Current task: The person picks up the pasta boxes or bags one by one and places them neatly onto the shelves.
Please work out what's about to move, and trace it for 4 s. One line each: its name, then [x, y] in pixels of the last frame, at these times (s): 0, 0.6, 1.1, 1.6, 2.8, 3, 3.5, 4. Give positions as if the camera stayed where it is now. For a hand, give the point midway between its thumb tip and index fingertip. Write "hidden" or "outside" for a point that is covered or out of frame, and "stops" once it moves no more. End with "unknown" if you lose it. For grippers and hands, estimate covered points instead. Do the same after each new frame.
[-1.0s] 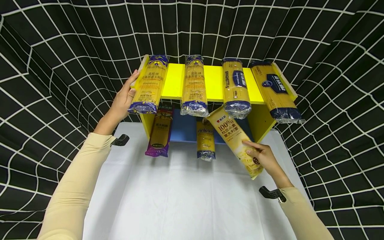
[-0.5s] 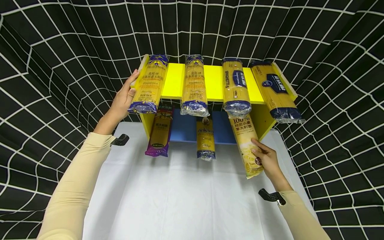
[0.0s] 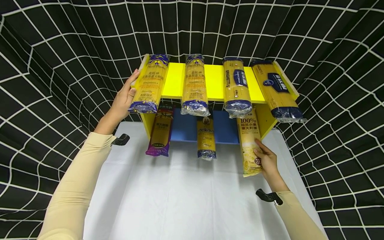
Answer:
pale yellow spaghetti bag with 100% label: [250, 142] [246, 143] [246, 143] [246, 143] [245, 140] [245, 139] [245, 136] [244, 133]
right hand: [259, 144] [258, 145] [257, 153] [256, 161] [244, 172] [243, 170] [243, 164] [242, 160]

